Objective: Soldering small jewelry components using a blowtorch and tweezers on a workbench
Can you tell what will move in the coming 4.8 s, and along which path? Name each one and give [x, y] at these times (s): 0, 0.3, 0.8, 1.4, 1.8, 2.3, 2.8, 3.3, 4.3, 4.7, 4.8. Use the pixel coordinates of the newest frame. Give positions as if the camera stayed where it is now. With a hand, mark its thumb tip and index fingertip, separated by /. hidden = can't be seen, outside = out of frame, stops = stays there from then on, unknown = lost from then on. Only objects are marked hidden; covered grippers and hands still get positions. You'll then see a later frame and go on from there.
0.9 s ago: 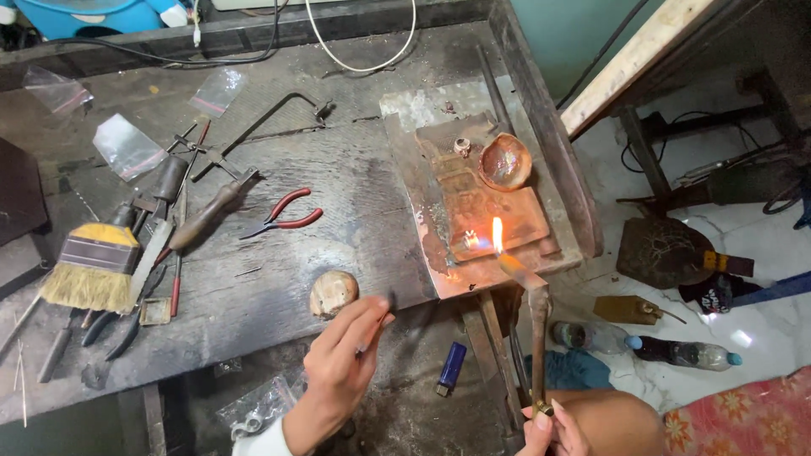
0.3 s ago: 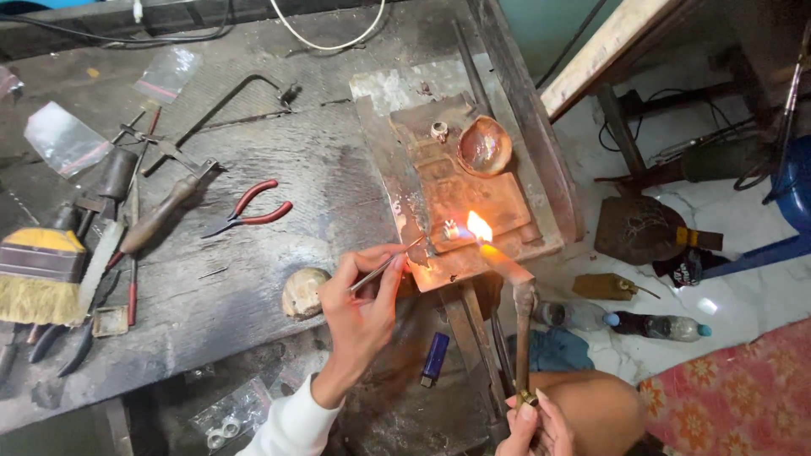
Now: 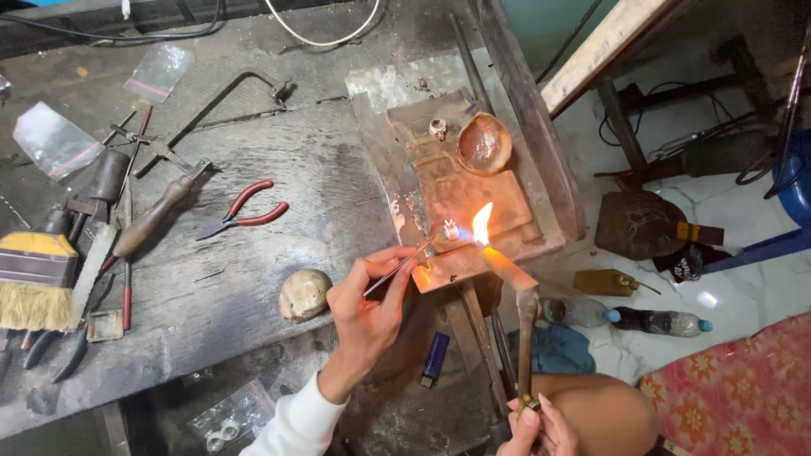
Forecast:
metal tweezers: [395, 270] [403, 262] [391, 284] [401, 274] [409, 265] [411, 260] [410, 260] [412, 259] [396, 277] [400, 266] [404, 263]
left hand: [408, 266]/[393, 277] [415, 256]/[402, 267] [409, 272]/[397, 284] [420, 261]/[406, 277] [427, 255]/[409, 272] [427, 253]/[412, 268] [425, 251]/[408, 270] [429, 252]/[410, 267] [414, 266]/[399, 279] [413, 261]/[395, 278] [416, 259]/[398, 276]

